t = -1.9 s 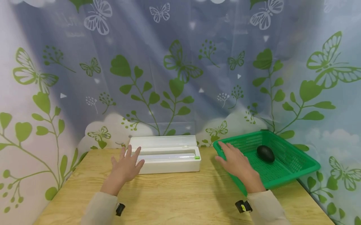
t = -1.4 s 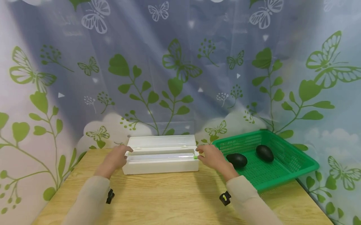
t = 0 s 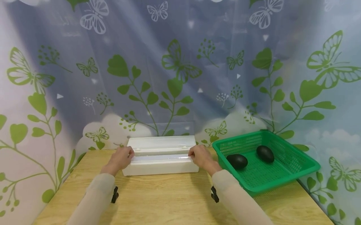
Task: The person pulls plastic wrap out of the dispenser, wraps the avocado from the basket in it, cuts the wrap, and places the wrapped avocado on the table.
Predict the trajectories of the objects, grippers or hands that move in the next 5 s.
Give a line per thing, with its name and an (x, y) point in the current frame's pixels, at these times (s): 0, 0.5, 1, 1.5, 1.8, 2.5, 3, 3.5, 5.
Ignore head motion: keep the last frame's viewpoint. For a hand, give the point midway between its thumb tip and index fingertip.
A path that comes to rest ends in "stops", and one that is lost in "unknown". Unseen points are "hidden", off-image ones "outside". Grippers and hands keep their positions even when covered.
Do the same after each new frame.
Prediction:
clear plastic wrap sheet: (161, 158) (162, 157) (162, 158) (162, 158) (161, 158) (161, 154) (161, 153) (162, 151) (160, 146)
left hand: (137, 154) (139, 154) (138, 153) (139, 154) (138, 154) (138, 150) (137, 147) (136, 145) (132, 134)
right hand: (190, 154) (191, 151) (188, 153) (188, 153) (188, 151) (188, 147) (189, 143) (190, 140) (191, 130)

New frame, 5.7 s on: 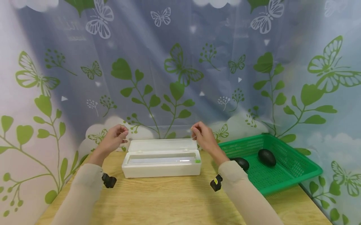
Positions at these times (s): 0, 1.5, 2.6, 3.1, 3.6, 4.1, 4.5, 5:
clear plastic wrap sheet: (161, 145) (160, 142) (160, 141) (159, 140) (159, 138) (158, 137) (158, 136) (158, 134)
left hand: (131, 131) (127, 127) (126, 124) (124, 123) (123, 122) (121, 119) (120, 118) (118, 114)
right hand: (192, 128) (192, 122) (192, 120) (192, 119) (192, 117) (192, 115) (193, 114) (194, 111)

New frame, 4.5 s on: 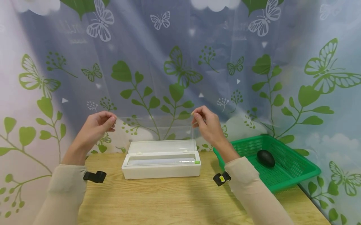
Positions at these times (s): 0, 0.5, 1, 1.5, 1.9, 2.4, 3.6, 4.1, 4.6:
clear plastic wrap sheet: (158, 137) (157, 135) (157, 133) (157, 134) (156, 140) (156, 150) (159, 180) (160, 189) (160, 195)
left hand: (120, 119) (118, 116) (116, 113) (114, 117) (112, 127) (109, 141) (121, 188) (128, 208) outside
right hand: (192, 115) (193, 112) (195, 110) (195, 113) (197, 124) (196, 139) (191, 183) (191, 204) (195, 221)

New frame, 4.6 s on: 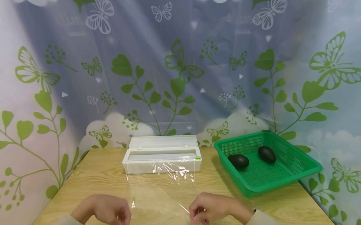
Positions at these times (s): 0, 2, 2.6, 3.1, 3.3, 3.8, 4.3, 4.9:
left hand: (124, 224) (130, 219) (130, 171) (128, 152) (129, 153) stops
right hand: (195, 216) outside (195, 223) (196, 219) (198, 218) (196, 210) (203, 173) (216, 151)

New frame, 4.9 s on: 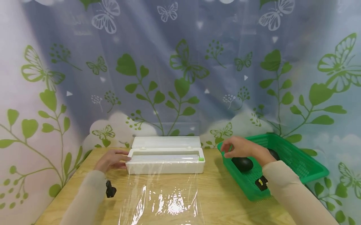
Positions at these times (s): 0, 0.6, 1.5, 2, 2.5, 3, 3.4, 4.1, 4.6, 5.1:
dark avocado: (243, 164) (243, 164) (242, 163) (241, 162) (240, 156) (237, 151) (226, 156) (208, 175) (203, 181) (192, 189)
right hand: (220, 152) (230, 153) (237, 157) (235, 156) (237, 151) (233, 148) (223, 153) (206, 170) (202, 176) (191, 185)

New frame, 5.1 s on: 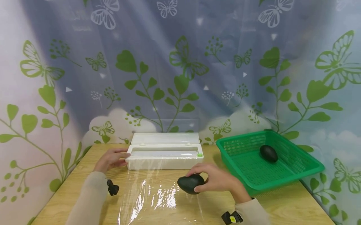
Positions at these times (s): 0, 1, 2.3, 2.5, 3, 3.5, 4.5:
dark avocado: (191, 184) (172, 196) (163, 204) stops
left hand: (133, 151) (132, 150) (132, 151) (132, 151) (132, 151) (133, 151) (135, 169)
right hand: (190, 180) (172, 192) (163, 199) (162, 199) (162, 199) (164, 197) (188, 202)

